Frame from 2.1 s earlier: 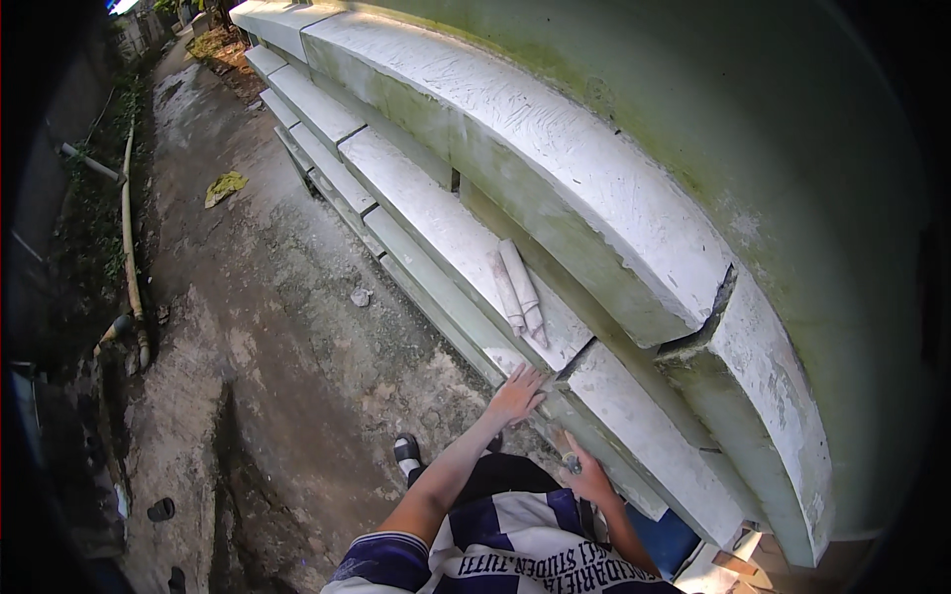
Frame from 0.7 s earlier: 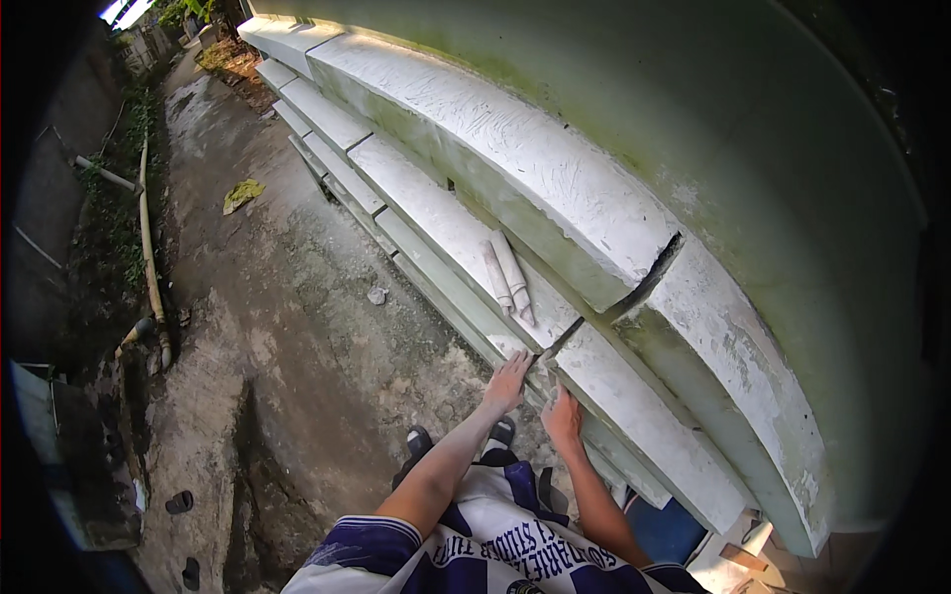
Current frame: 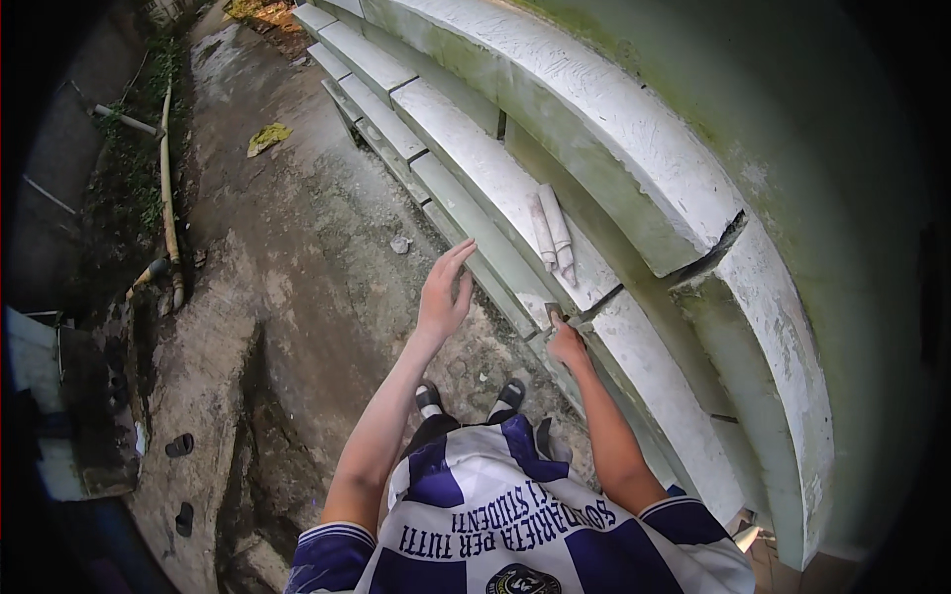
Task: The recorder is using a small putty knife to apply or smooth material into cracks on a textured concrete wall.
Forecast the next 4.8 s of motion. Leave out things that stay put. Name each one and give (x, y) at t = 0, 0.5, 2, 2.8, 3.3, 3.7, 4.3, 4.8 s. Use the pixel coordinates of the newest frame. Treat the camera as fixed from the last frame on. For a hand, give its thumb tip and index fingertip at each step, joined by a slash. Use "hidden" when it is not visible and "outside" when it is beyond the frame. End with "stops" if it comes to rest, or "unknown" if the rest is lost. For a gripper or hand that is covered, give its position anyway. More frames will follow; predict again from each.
small putty knife with black and yellow handle: (557, 322) (559, 323) (561, 315) (562, 323) (559, 326) (566, 347) stops
left hand: (467, 276)/(474, 246) (466, 61)/(430, 23) (483, 38)/(497, 23) (482, 40)/(496, 23) (472, 40)/(486, 21) stops
right hand: (554, 344)/(556, 312) (554, 345)/(556, 308) (566, 325)/(563, 298) (561, 331)/(556, 304) (552, 335)/(561, 309) (563, 333)/(558, 342) (561, 318)/(560, 332) (558, 317)/(555, 333)

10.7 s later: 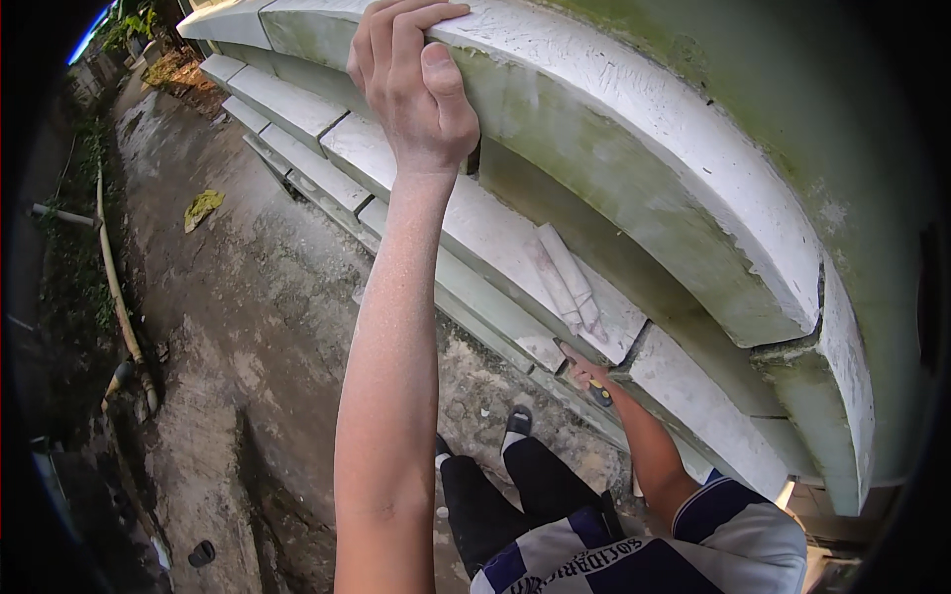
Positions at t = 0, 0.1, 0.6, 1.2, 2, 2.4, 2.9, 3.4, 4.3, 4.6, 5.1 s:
small putty knife with black and yellow handle: (582, 373) (579, 377) (589, 390) (573, 355) (568, 350) (571, 359) (567, 351) (569, 361) (573, 377) (569, 404) (552, 374)
left hand: (445, 51)/(463, 11) (446, 50)/(457, 12) (425, 46)/(436, 9) (435, 48)/(448, 15) (428, 49)/(442, 15) (431, 55)/(445, 17) (430, 52)/(442, 13) (425, 57)/(439, 19) (444, 45)/(455, 10) (431, 53)/(450, 19) (439, 58)/(454, 17)
right hand: (556, 354)/(570, 375) (558, 355)/(572, 376) (568, 398)/(582, 364) (577, 363)/(560, 337) (578, 355)/(559, 331) (584, 365)/(560, 341) (578, 362)/(557, 335) (579, 369)/(558, 342) (574, 391)/(566, 350) (559, 400)/(555, 381) (542, 381)/(555, 364)

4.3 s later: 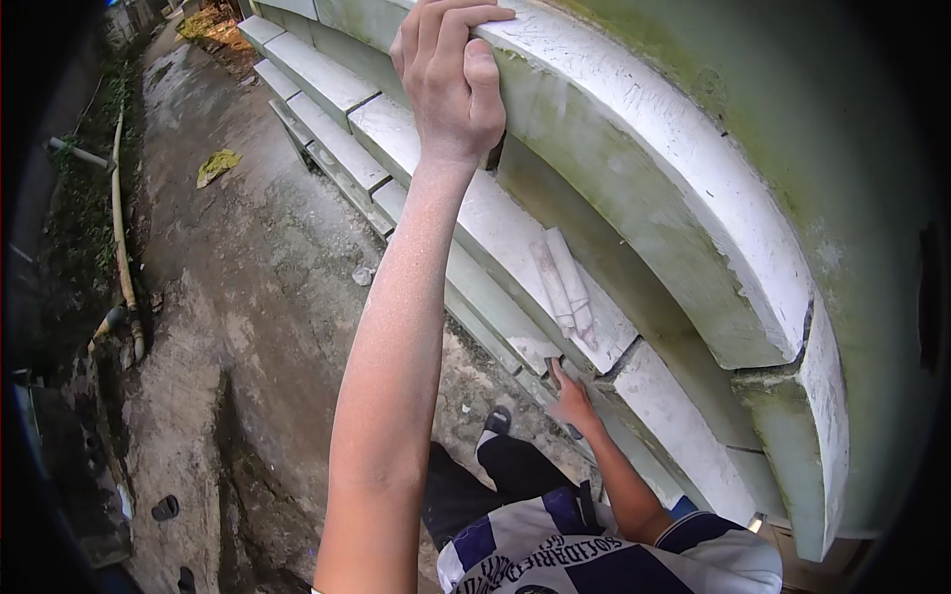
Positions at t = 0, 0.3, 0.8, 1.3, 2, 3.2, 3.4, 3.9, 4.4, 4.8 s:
small putty knife with black and yellow handle: (559, 385) (552, 410) (539, 378) (537, 373) (530, 373) (561, 385) (559, 365) stops
left hand: (493, 44)/(507, 12) (477, 49)/(500, 20) (485, 54)/(505, 19) (492, 52)/(502, 19) (491, 53)/(497, 17) (491, 49)/(511, 11) (480, 49)/(496, 11) (489, 47)/(501, 13) (438, 246)/(411, 219) (512, 338)/(480, 334)
right hand: (557, 398)/(556, 357) (542, 404)/(540, 385) (528, 383)/(543, 369) (523, 376)/(542, 350) (523, 379)/(532, 346) (552, 396)/(553, 360) (557, 379)/(550, 348) (553, 376)/(551, 342) (547, 382)/(556, 346) (547, 385)/(553, 348)

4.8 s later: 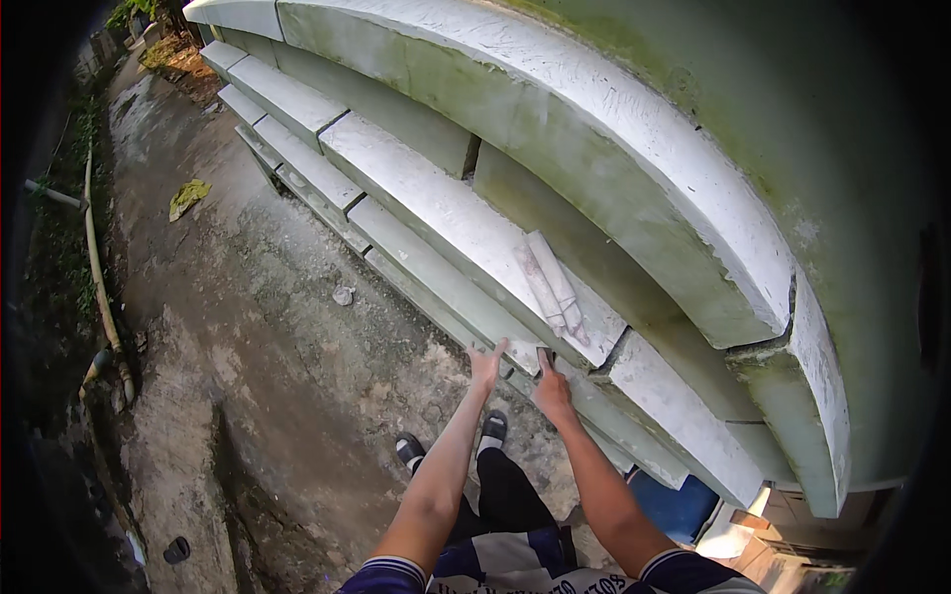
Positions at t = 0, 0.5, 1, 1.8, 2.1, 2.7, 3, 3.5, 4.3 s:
small putty knife with black and yellow handle: (547, 367) (544, 363) (543, 366) (541, 365) (538, 391) (545, 389) (541, 388) (536, 390) (539, 382)
left hand: (503, 342)/(470, 340) (515, 349)/(492, 343) stops
right hand: (543, 383)/(544, 347) (543, 379)/(543, 350) (540, 380)/(543, 350) (534, 375)/(545, 347) (538, 372)/(535, 379) (541, 356)/(539, 368) (538, 355)/(537, 369) (535, 357)/(531, 373) (538, 347)/(536, 363)

